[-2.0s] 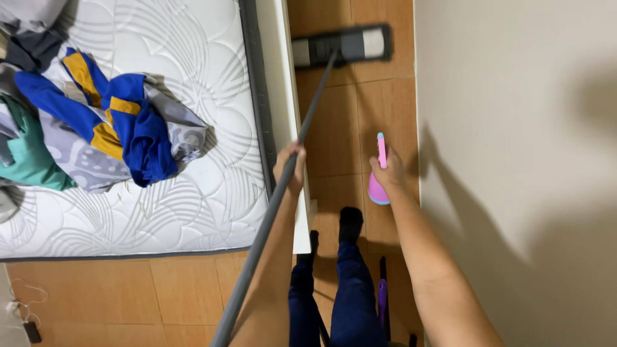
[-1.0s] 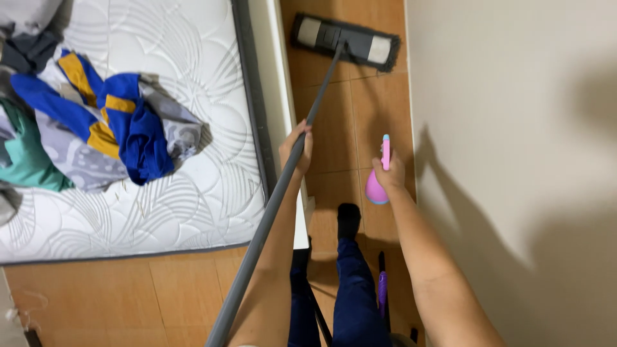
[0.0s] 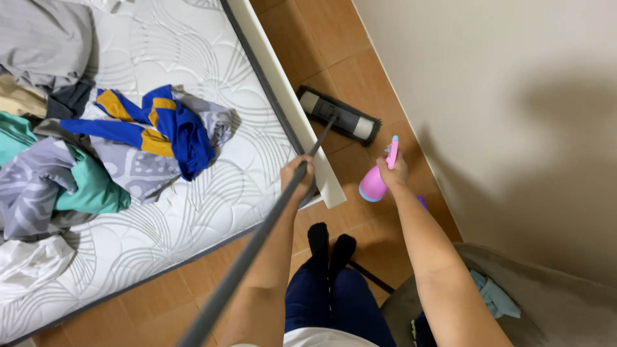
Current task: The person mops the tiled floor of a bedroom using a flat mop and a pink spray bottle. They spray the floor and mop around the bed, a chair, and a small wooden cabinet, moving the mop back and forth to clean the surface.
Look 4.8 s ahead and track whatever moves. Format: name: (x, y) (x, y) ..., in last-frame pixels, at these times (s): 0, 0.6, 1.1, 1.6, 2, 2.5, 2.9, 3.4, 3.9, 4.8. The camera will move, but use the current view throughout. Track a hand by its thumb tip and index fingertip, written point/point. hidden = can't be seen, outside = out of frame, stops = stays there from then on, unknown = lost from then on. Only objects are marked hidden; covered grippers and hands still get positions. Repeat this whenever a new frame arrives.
gray flat mop: (308, 160) (334, 192) (348, 180) (346, 234) (313, 267) (306, 287) (256, 335) (216, 341) outside (200, 303)
pink spray bottle: (378, 177) (387, 197) (382, 219) (347, 255) (334, 278) (321, 310) (299, 323) (274, 336) outside (217, 340)
left hand: (312, 160)/(313, 156) (332, 198)/(334, 195) (350, 180)/(352, 179) (339, 233)/(342, 230) (307, 274)/(309, 271) (305, 294)/(307, 290) (252, 340)/(252, 337) outside/(216, 341) outside/(191, 346) (199, 309)/(202, 300)
right hand: (379, 157)/(389, 145) (392, 182)/(404, 172) (389, 204)/(400, 195) (357, 242)/(371, 236) (343, 268)/(358, 261) (331, 299)/(345, 292) (307, 311)/(318, 304) (279, 326)/(290, 318) (259, 339)/(270, 329) (222, 333)/(237, 323)

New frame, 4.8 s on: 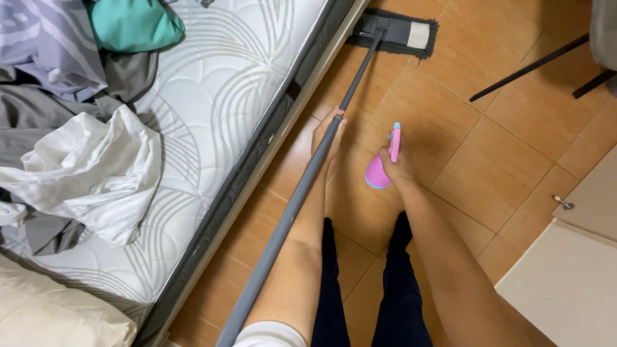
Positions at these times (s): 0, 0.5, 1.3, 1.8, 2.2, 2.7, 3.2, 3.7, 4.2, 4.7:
gray flat mop: (340, 114) (294, 216) (308, 216) (316, 227) (328, 241) (356, 231) (393, 171) (437, 84) (464, 57) (475, 98)
pink spray bottle: (381, 165) (352, 204) (379, 236) (396, 244) (430, 244) (453, 237) (444, 206) (465, 130) (480, 127) (476, 182)
left hand: (343, 120)/(340, 111) (298, 225)/(295, 218) (311, 221)/(306, 210) (317, 236)/(314, 226) (331, 249)/(328, 241) (357, 240)/(353, 232) (397, 176)/(393, 168) (440, 89)/(438, 81) (438, 72)/(448, 63) (430, 126)/(433, 131)
right hand: (383, 149)/(391, 132) (349, 186)/(356, 170) (387, 212)/(396, 203) (414, 221)/(419, 215) (446, 218)/(449, 213) (464, 217)/(477, 208) (453, 186)/(464, 173) (477, 111)/(492, 99) (495, 106)/(509, 93) (493, 159)/(510, 142)

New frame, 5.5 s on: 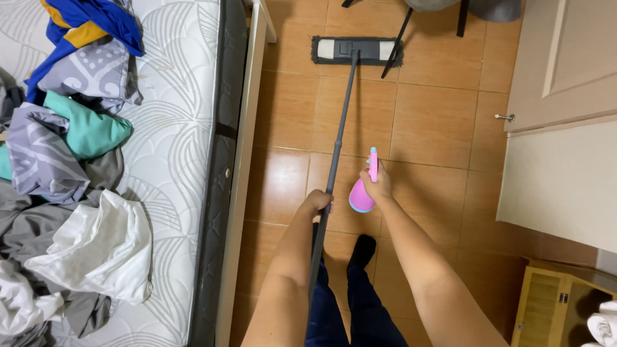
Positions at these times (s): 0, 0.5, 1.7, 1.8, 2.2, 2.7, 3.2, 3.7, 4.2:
gray flat mop: (338, 145) (324, 117) (349, 46) (351, 54) (334, 92) (331, 139) (318, 186) (328, 241) (389, 210)
pink spray bottle: (363, 189) (353, 167) (374, 111) (371, 116) (353, 118) (357, 151) (363, 203) (390, 247) (435, 239)
left hand: (333, 198)/(333, 201) (313, 146)/(311, 143) (336, 75)/(333, 66) (339, 84)/(334, 75) (318, 121)/(315, 111) (324, 171)/(319, 160) (310, 217)/(303, 204) (313, 275)/(308, 257) (377, 245)/(370, 226)
right hand: (363, 170)/(369, 156) (357, 151)/(365, 138) (380, 99)/(391, 89) (377, 103)/(387, 94) (360, 103)/(369, 93) (360, 134)/(367, 122) (369, 186)/(379, 172) (399, 230)/(410, 218) (445, 223)/(455, 211)

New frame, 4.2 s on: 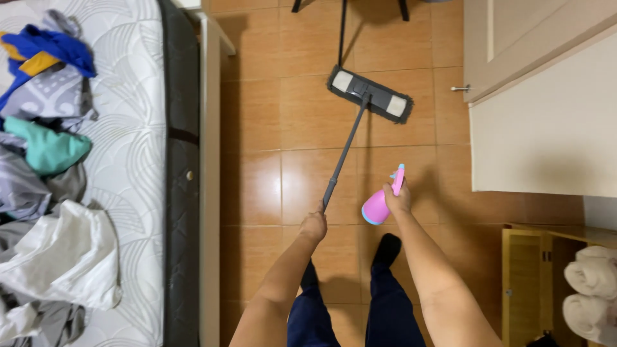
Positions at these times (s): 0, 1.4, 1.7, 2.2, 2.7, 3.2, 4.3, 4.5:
gray flat mop: (334, 181) (386, 81) (391, 38) (398, 9) (386, 51) (361, 107) (421, 103) (432, 90)
pink spray bottle: (380, 202) (445, 109) (450, 79) (449, 84) (443, 99) (428, 125) (464, 141) (475, 136)
left hand: (325, 216)/(319, 200) (399, 112)/(383, 103) (403, 64)/(388, 57) (412, 29)/(399, 31) (394, 78)/(384, 71) (365, 136)/(354, 128) (427, 129)/(413, 122) (438, 114)/(423, 109)
right hand: (385, 184)/(394, 173) (446, 91)/(452, 78) (448, 63)/(451, 48) (446, 68)/(449, 59) (442, 84)/(445, 73) (430, 106)/(435, 96) (468, 120)/(477, 109) (476, 117)/(484, 105)

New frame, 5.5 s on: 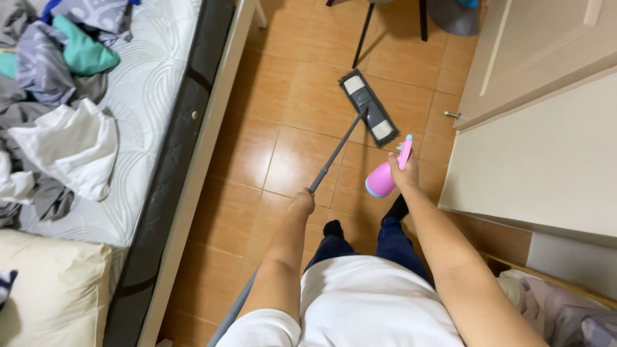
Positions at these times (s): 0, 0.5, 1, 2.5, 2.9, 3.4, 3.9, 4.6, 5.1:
gray flat mop: (324, 170) (292, 167) (295, 125) (264, 160) (242, 215) (240, 194) (201, 255) (239, 190) (252, 117)
pink spray bottle: (385, 174) (372, 159) (364, 132) (304, 179) (285, 199) (266, 228) (220, 246) (258, 197) (270, 141)
left hand: (312, 193)/(306, 190) (285, 193)/(281, 194) (292, 151)/(290, 154) (262, 187)/(259, 174) (236, 245)/(234, 231) (237, 223)/(235, 208) (195, 289)/(193, 274) (234, 219)/(231, 210) (249, 141)/(245, 136)
right hand: (390, 153)/(402, 142) (370, 137)/(380, 124) (362, 109)/(371, 97) (305, 159)/(317, 149) (282, 179)/(293, 166) (263, 209)/(276, 196) (217, 229)/(229, 217) (256, 180)/(267, 170) (269, 125)/(278, 117)

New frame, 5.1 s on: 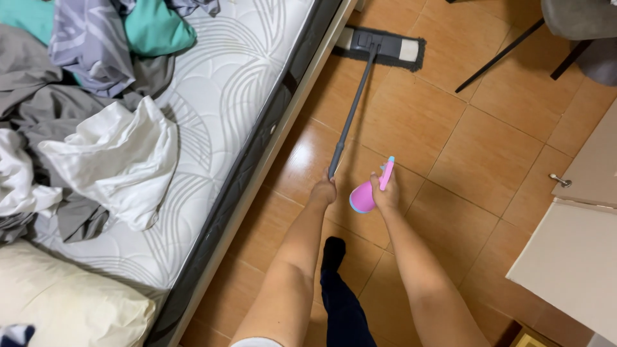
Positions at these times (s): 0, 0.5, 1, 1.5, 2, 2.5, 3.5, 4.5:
gray flat mop: (340, 146) (320, 155) (261, 250) outside (285, 299) (317, 275) (340, 275) (296, 344)
pink spray bottle: (367, 193) (339, 211) (290, 287) (297, 324) (341, 322) (359, 310) (374, 320) outside
left hand: (332, 177)/(325, 165) (311, 186)/(305, 176) (253, 285)/(247, 273) outside (274, 340)/(268, 324) (303, 313)/(296, 296) (331, 310)/(322, 297) outside
right hand: (373, 173)/(385, 163) (343, 193)/(355, 183) (292, 270)/(305, 257) (302, 307)/(316, 295) (349, 305)/(364, 296) (367, 294)/(377, 284) (385, 300)/(390, 291) (382, 341)/(394, 335)

